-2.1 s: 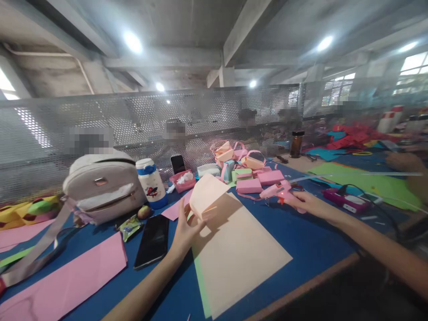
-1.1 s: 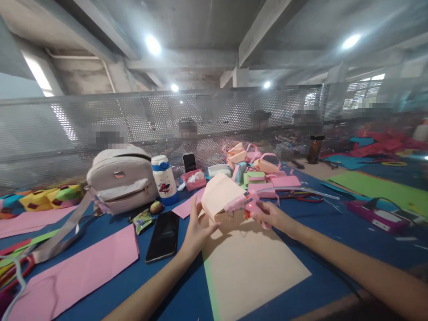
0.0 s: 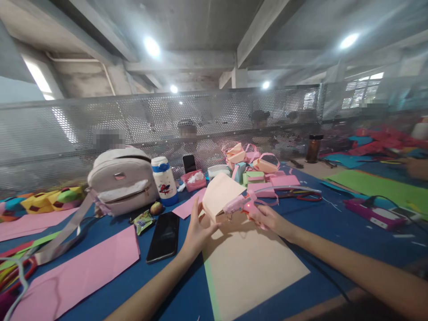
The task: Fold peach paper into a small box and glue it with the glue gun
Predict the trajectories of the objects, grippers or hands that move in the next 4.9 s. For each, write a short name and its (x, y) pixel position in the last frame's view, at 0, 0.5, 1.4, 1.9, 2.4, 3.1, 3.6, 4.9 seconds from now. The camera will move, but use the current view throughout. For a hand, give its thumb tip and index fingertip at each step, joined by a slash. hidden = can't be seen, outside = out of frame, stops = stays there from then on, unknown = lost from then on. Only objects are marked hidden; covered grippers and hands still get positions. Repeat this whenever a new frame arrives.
pink glue gun: hidden hidden (248, 199) (251, 196) (252, 195) (252, 195) (253, 194) (303, 196)
left hand: (221, 221)/(201, 195) (220, 220)/(200, 195) (219, 218)/(199, 194) (217, 216)/(198, 195) (215, 213)/(197, 196) stops

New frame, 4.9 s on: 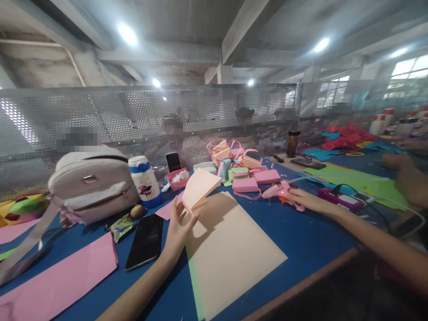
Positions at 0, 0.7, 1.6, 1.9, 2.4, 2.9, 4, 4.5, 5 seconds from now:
folded peach paper box: (200, 189) (200, 190) (201, 192) (202, 191) (205, 191) (209, 194) (211, 194) (212, 196) (213, 198)
left hand: (197, 210)/(177, 194) (197, 211)/(178, 194) (198, 211)/(179, 195) (198, 212)/(179, 195) (204, 218)/(184, 194) (208, 223)/(188, 194) (209, 225)/(189, 194) (210, 227)/(189, 195) (212, 227)/(191, 195)
right hand: (280, 193)/(290, 204) (280, 194)/(285, 202) (296, 201)/(299, 204) (268, 205)/(262, 206) (212, 214)/(210, 203) (218, 210)/(217, 208) (219, 211)/(217, 212) (217, 215)/(216, 216) (215, 218)/(215, 219)

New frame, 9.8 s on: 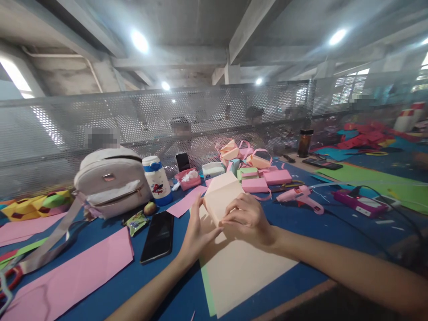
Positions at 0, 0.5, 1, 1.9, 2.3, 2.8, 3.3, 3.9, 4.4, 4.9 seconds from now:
left hand: (222, 224)/(206, 196) (222, 223)/(203, 194) (219, 220)/(198, 192) (218, 220)/(196, 192) (218, 221)/(197, 193) (219, 219)/(199, 193) (216, 217)/(194, 192) stops
right hand: (222, 222)/(223, 223) (225, 217)/(225, 218) (228, 209)/(230, 214) (230, 205)/(228, 208) (223, 211)/(226, 215) (225, 213)/(224, 216) (229, 205)/(231, 208) (232, 202)/(232, 206) (236, 199)/(238, 208) (253, 178)/(253, 186)

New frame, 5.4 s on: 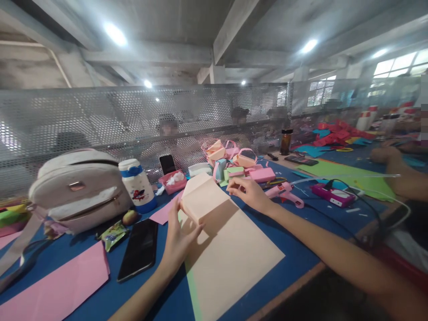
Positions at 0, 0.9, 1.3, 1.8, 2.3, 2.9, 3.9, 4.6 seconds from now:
right hand: (229, 189)/(230, 193) (242, 190)/(237, 196) (247, 193)/(243, 196) stops

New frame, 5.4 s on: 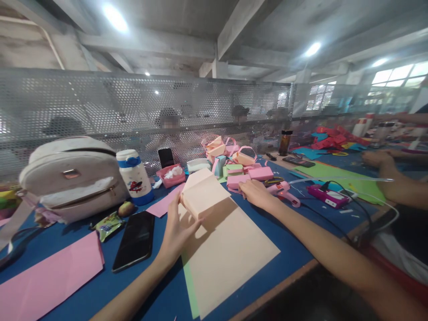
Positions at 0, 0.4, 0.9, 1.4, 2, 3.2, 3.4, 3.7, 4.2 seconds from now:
right hand: (246, 192)/(241, 191) (246, 191)/(242, 192) (238, 184)/(235, 187) (237, 182)/(234, 186) (228, 184)/(230, 193) (246, 195)/(245, 197) (244, 193)/(244, 197) (242, 191)/(243, 194) (245, 193)/(245, 198)

